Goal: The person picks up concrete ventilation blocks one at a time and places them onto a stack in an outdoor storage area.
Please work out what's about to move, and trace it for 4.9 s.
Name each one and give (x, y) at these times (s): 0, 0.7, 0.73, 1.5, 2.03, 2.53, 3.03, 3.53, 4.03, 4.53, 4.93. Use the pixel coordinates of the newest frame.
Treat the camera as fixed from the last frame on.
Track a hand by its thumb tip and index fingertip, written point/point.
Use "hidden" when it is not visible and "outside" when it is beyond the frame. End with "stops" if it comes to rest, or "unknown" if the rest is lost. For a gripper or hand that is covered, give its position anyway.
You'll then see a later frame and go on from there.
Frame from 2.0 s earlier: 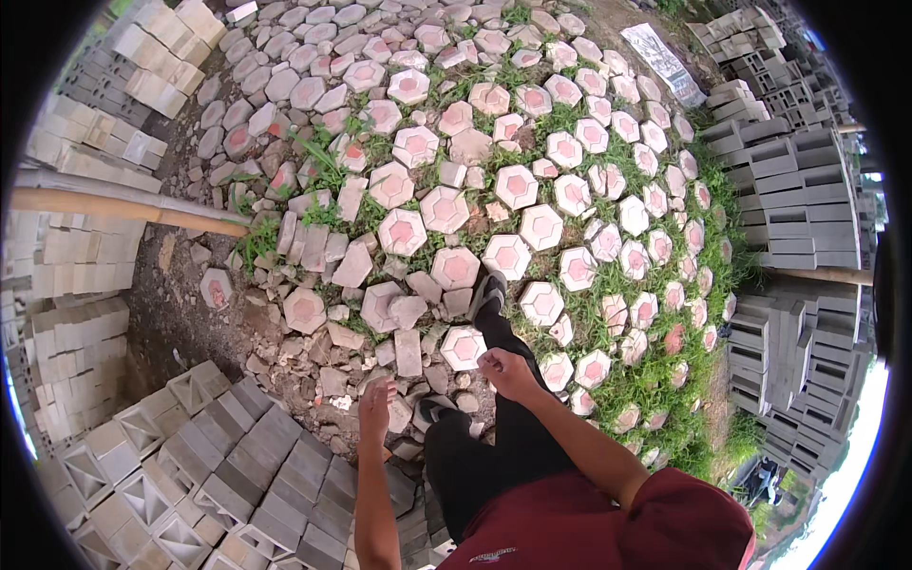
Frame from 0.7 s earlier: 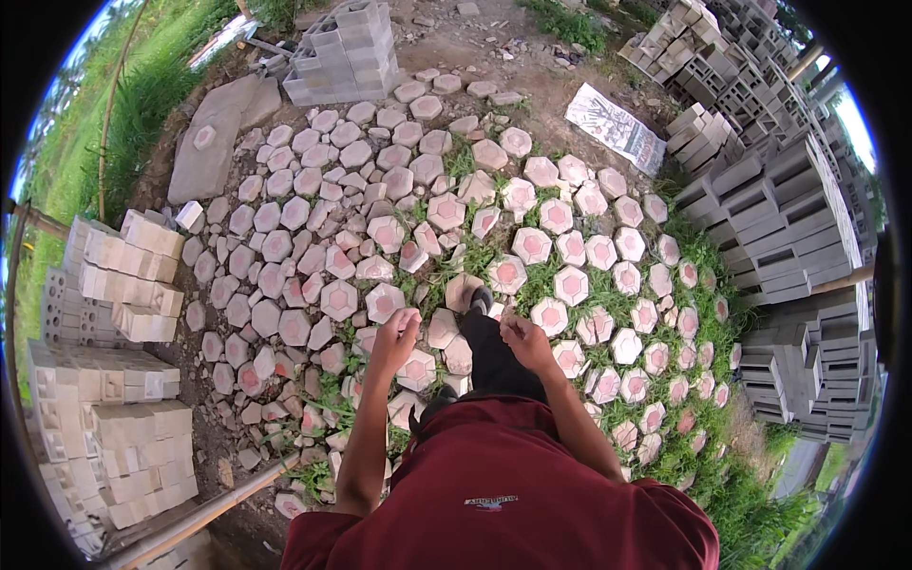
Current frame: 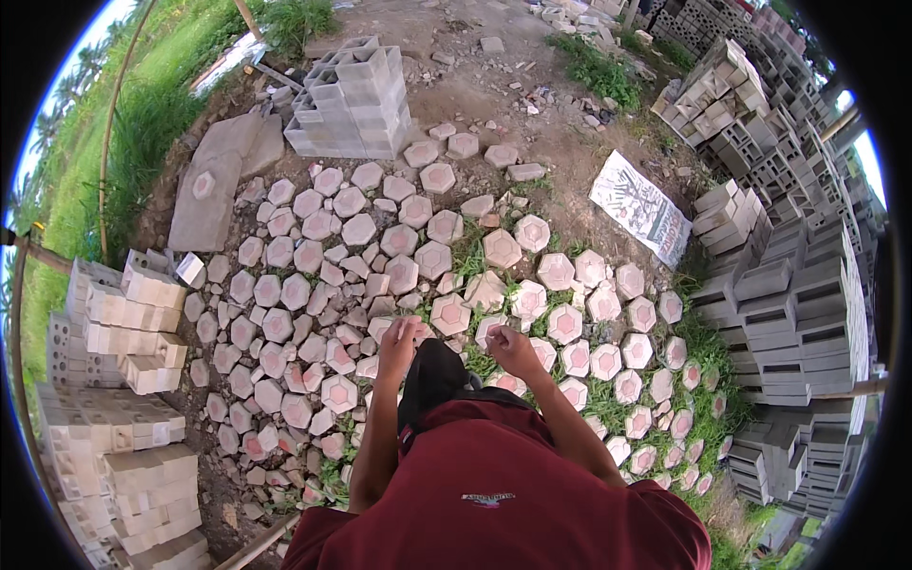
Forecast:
square concrete ventilation block with diagonal X pattern: (362, 61) (362, 61) (362, 61) (362, 61) (362, 61) (362, 61) (362, 74) (360, 60) (373, 58) (379, 73) (400, 92)
left hand: (414, 321)/(420, 323) (410, 134)/(413, 142) (409, 133)/(412, 140) (405, 66)/(411, 72) (386, 75)/(390, 81) (354, 74)/(349, 85) (364, 80)/(353, 92) (360, 65)/(355, 75) (357, 77)/(359, 77) (386, 89)/(379, 90) (425, 100)/(411, 106)
right hand: (491, 339)/(493, 336) (465, 139)/(466, 142) (465, 136)/(465, 140) (452, 59)/(452, 63) (428, 53)/(429, 57) (383, 46)/(384, 47) (375, 62)/(372, 59) (374, 49)/(366, 51) (363, 43)/(366, 56) (355, 64)/(360, 76) (361, 89)/(371, 103)

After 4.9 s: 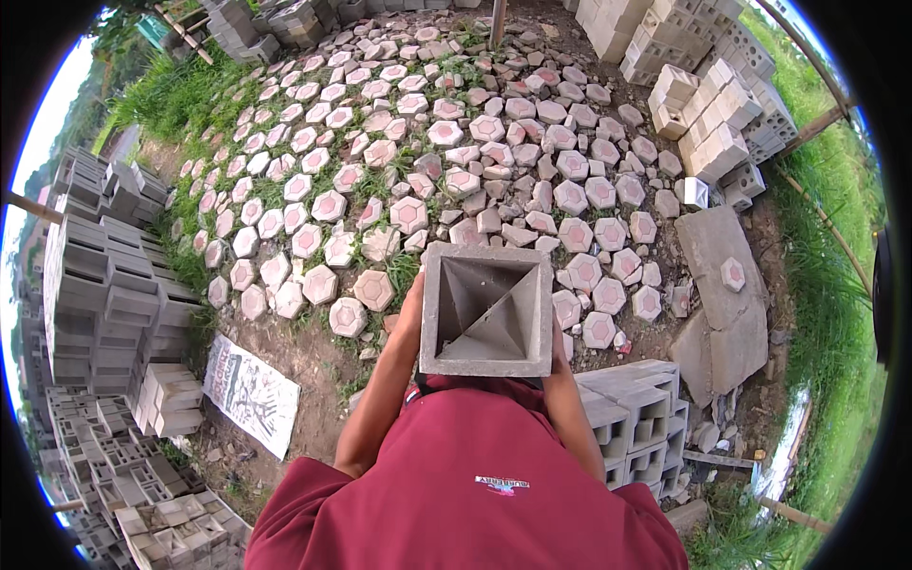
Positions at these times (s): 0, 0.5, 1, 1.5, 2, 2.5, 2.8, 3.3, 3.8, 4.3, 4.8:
square concrete ventilation block with diagonal X pattern: (486, 311) (428, 199) (416, 137) (357, 77) (322, 60) (295, 18) (296, 13) outside outside outside outside
left hand: (425, 271)/(451, 274) (369, 193)/(384, 189) (355, 139)/(373, 134) (312, 78)/(327, 74) (279, 65)/(294, 61) (258, 28)/(269, 25) (268, 26)/(282, 23) (272, 1)/outside outside outside outside
right hand: (551, 302)/(528, 295) (477, 166)/(458, 183) (452, 111)/(438, 126) (402, 54)/(389, 72) (359, 33)/(346, 51) (321, 1)/(308, 20) outside/(313, 6) outside outside outside outside

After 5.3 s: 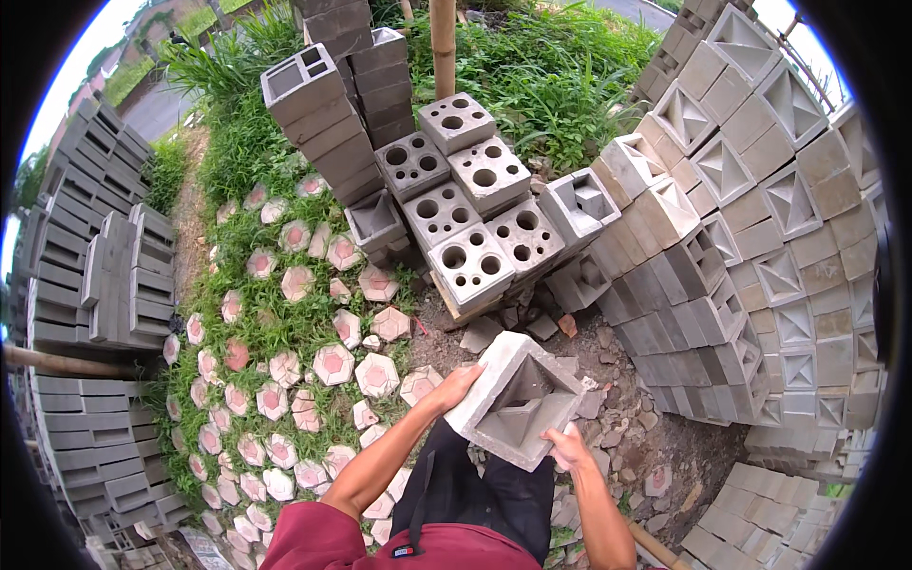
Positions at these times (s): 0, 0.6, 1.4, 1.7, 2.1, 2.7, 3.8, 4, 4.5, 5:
square concrete ventilation block with diagonal X pattern: (519, 402) (538, 354) (590, 302) (589, 291) (590, 279) stops
left hand: (484, 364)/(488, 375) (521, 319)/(518, 332) (561, 282)/(571, 292) (560, 276)/(566, 285) (563, 264)/(568, 273) (563, 267)/(571, 272) (567, 292)/(558, 306) (556, 301)/(546, 313) (553, 372)/(540, 374) (525, 530)/(514, 524)
right hand: (543, 435)/(543, 418) (552, 385)/(550, 379) (596, 324)/(595, 326) (596, 313)/(596, 313) (596, 299)/(595, 300) (596, 300)/(595, 301) (571, 337)/(567, 344) (552, 345)/(547, 351) (541, 416)/(543, 417) (438, 561)/(439, 560)

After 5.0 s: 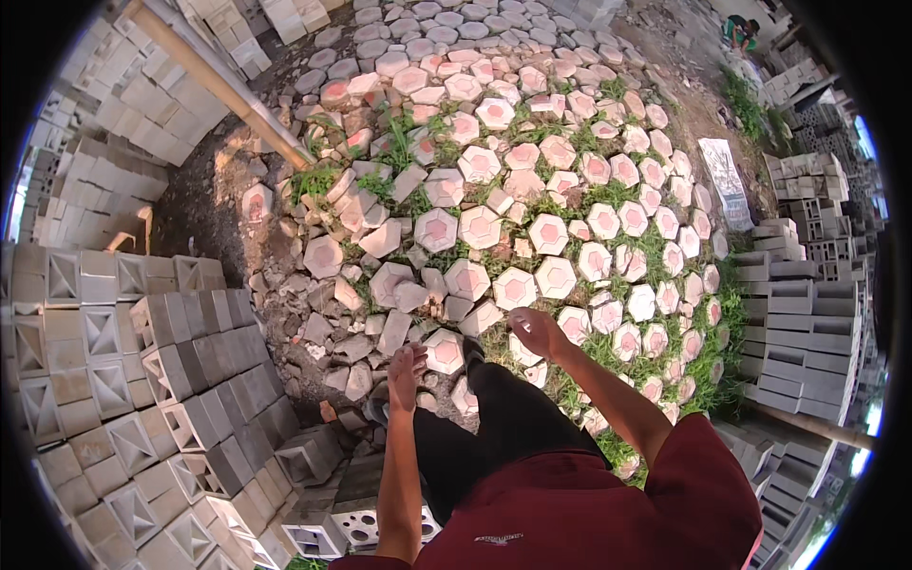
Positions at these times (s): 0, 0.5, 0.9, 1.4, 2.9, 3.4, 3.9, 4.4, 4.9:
left hand: (406, 352)/(416, 346) (499, 249)/(505, 253) (559, 133)/(558, 145) (613, 101)/(613, 108) outside/(602, 5) outside outside outside outside
right hand: (511, 325)/(510, 315) (557, 267)/(558, 261) (628, 198)/(627, 195) (667, 120)/(665, 119) (635, 12)/(634, 15) outside outside outside outside

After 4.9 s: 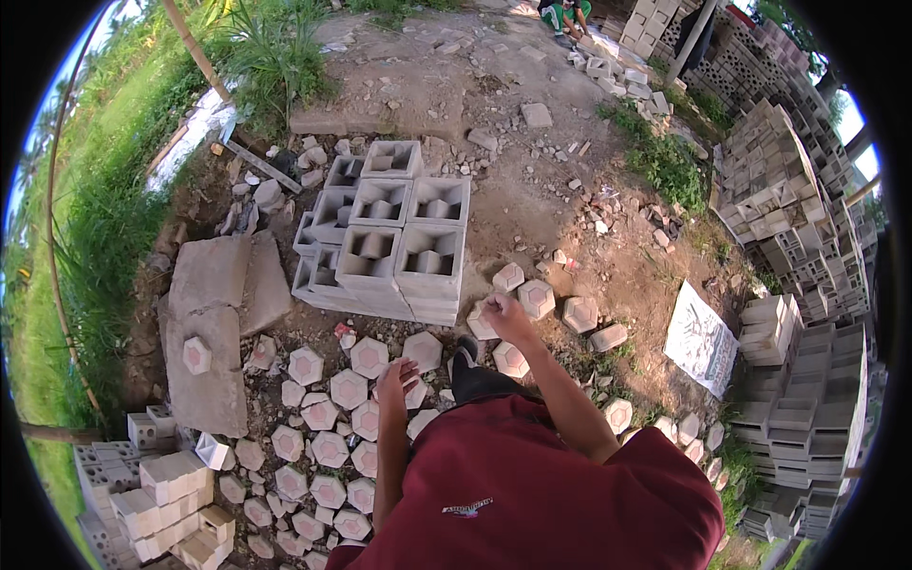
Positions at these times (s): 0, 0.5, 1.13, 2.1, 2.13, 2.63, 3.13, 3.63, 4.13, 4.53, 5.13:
square concrete ventilation block with checkered wedge pattern: (429, 256) (429, 256) (429, 256) (431, 263) (431, 261) (449, 274) (517, 301) (615, 346) (591, 461) (615, 506) (635, 563)
left hand: (395, 359)/(406, 356) (373, 271)/(384, 273) (398, 258)/(393, 262) (417, 276)/(401, 260) (416, 276)/(400, 261) (394, 281)/(387, 272) (492, 266)/(508, 282) (600, 291)/(609, 310) (618, 405)/(610, 417) (651, 482)/(637, 491) (669, 545)/(653, 551)
right hand: (484, 308)/(486, 306) (461, 257)/(473, 248) (456, 273)/(480, 270) (452, 276)/(469, 266) (451, 275)/(468, 268) (473, 285)/(486, 275) (536, 328)/(543, 329) (648, 422)/(627, 399) (569, 528)/(579, 504) (574, 551)/(590, 531) outside

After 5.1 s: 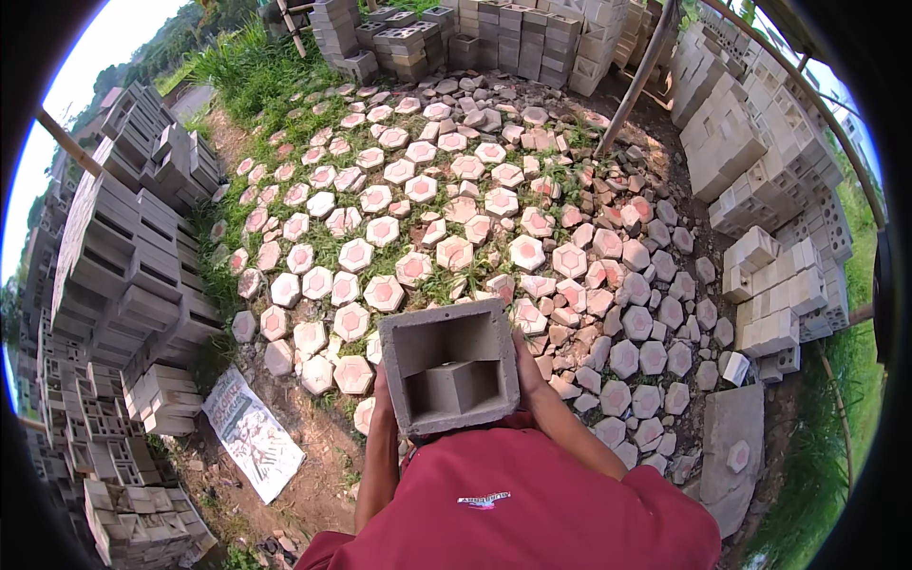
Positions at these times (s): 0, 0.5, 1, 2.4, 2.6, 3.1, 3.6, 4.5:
square concrete ventilation block with checkered wedge pattern: (449, 366) (504, 211) (523, 169) (460, 56) (459, 43) (453, 31) (435, 20) (438, 48)
left hand: (385, 357)/(406, 351) (446, 184)/(464, 192) (480, 127)/(494, 142) (425, 50)/(437, 56) (429, 40)/(438, 43) (425, 25)/(435, 30) (410, 13)/(421, 17) (417, 52)/(422, 58)
right hand: (517, 329)/(484, 334) (559, 200)/(532, 195) (575, 178)/(554, 166) (491, 47)/(476, 48) (485, 35)/(472, 38) (478, 25)/(467, 27) (462, 18)/(453, 22) (451, 32)/(454, 40)

